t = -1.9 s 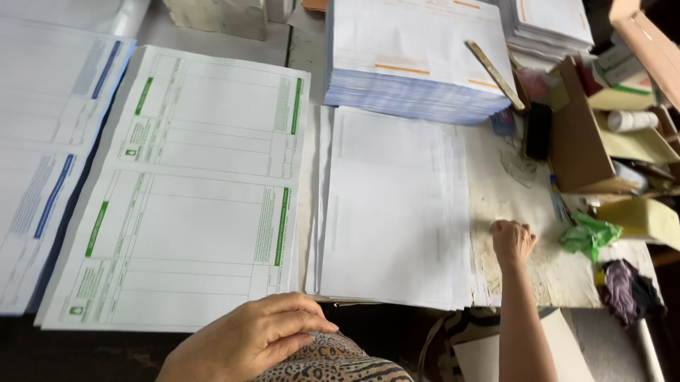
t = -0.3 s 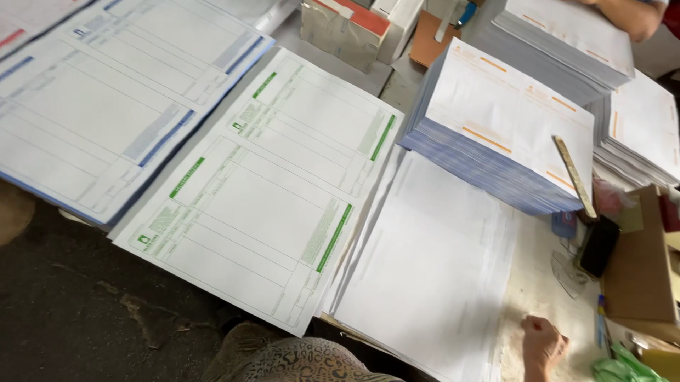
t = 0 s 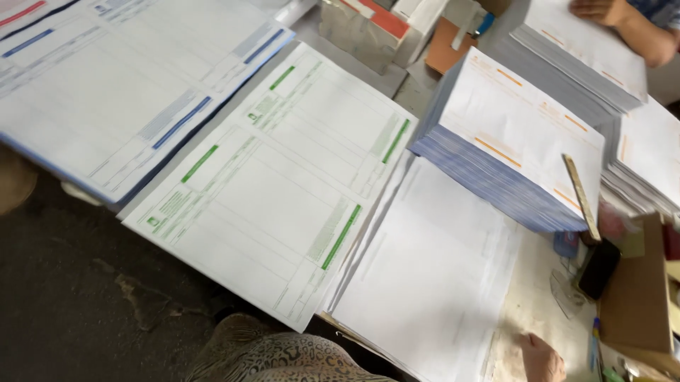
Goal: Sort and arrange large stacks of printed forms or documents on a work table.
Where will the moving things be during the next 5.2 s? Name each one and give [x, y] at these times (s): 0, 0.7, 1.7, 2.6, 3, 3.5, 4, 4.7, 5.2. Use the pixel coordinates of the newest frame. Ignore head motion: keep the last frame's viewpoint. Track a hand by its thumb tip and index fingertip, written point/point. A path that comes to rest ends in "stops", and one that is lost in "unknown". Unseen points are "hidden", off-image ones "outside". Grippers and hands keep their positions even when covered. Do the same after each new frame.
right hand: [526, 340]/[531, 340] [248, 234]/[256, 226] outside outside outside outside outside outside outside

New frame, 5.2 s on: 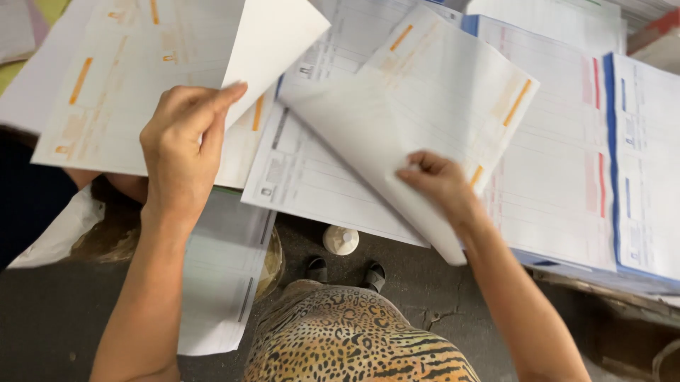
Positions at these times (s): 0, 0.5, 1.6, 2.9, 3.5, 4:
collated bundle of printed forms: [425, 127] [604, 139] outside outside outside outside
set of forms with orange-printed top sheet: [223, 80] [342, 117] [491, 121] [575, 142] [666, 188] [639, 180]
left hand: [228, 108]/[242, 92] [348, 239]/[362, 218] [489, 203]/[519, 197] [546, 190]/[546, 167] [660, 266]/outside [617, 276]/[614, 271]
right hand: [402, 170]/[403, 171] [580, 211]/[580, 217] outside outside outside outside

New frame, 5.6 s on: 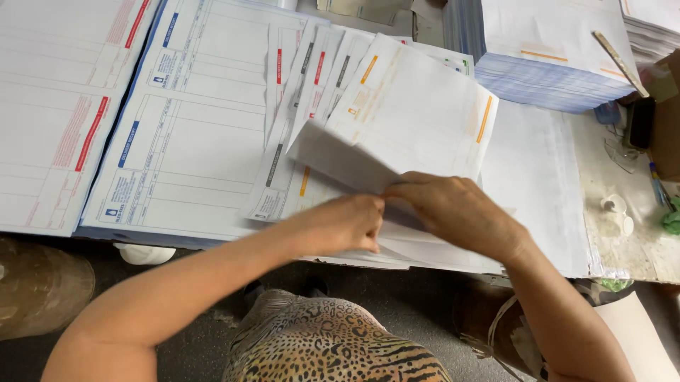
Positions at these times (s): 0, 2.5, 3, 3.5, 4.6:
collated bundle of printed forms: [398, 138] hidden hidden [394, 138] [431, 175]
set of forms with orange-printed top sheet: hidden outside outside outside [33, 134]
left hand: [369, 235]/[347, 235] outside outside outside [57, 217]/[50, 215]

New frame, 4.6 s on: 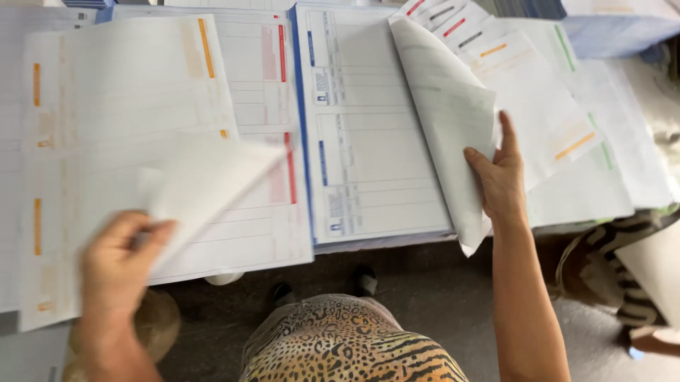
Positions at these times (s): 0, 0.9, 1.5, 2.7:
collated bundle of printed forms: [489, 117] [562, 97] [583, 90] [514, 113]
set of forms with orange-printed top sheet: [133, 159] [317, 158] [356, 144] [474, 191]
left hand: [169, 233]/[160, 233] [387, 244]/[374, 243] [383, 200]/[385, 174] [522, 185]/[508, 187]
right hand: [470, 148]/[495, 114] [621, 75]/[606, 68] [673, 47]/[660, 48] [559, 173]/[539, 157]

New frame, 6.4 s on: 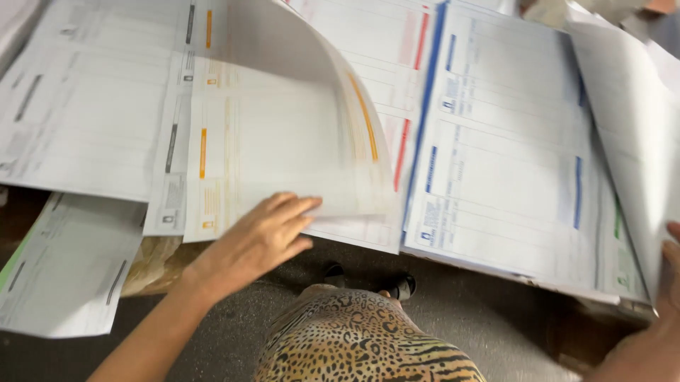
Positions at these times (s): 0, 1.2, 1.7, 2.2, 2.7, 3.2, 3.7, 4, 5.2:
collated bundle of printed forms: [632, 138] [621, 155] outside outside outside outside [603, 172] [610, 199] outside
set of forms with orange-printed top sheet: [282, 122] [411, 131] [469, 152] [657, 206] [629, 248] hidden hidden hidden hidden
left hand: [294, 227]/[312, 207] [398, 243]/[407, 232] [432, 215]/[425, 203] [639, 313]/[660, 304] [677, 300]/[652, 288] outside [548, 144]/[506, 124] [575, 169]/[568, 136] outside
right hand: [661, 248]/[667, 230] [611, 233]/[615, 215] outside unknown

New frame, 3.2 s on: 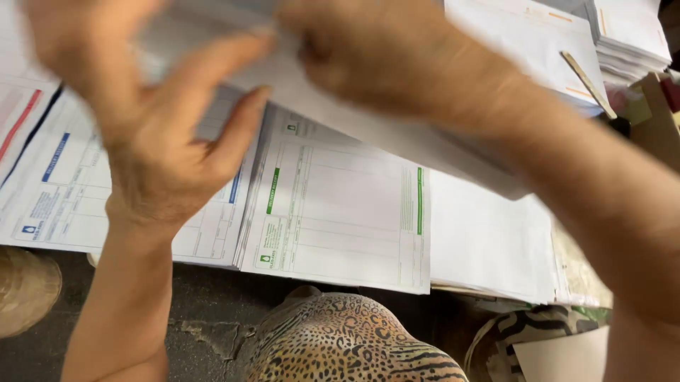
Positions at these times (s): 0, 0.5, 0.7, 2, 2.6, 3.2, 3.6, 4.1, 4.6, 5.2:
collated bundle of printed forms: [361, 111] [319, 137] [322, 164] [331, 73] [345, 65] [482, 206] [470, 213] [475, 205] stops
left hand: [264, 102]/[245, 85] [176, 102]/[165, 87] [227, 129]/[218, 95] [143, 66]/[127, 39] [158, 31]/[146, 23] unknown
right hand: [334, 69]/[336, 59] [477, 101]/[497, 58] [425, 139]/[432, 116] [531, 77]/[552, 53] [561, 95]/[593, 67] [499, 277]/[508, 268] [464, 281]/[471, 279] [540, 263]/[562, 257] [568, 232]/[566, 230] [545, 277]/[532, 266]

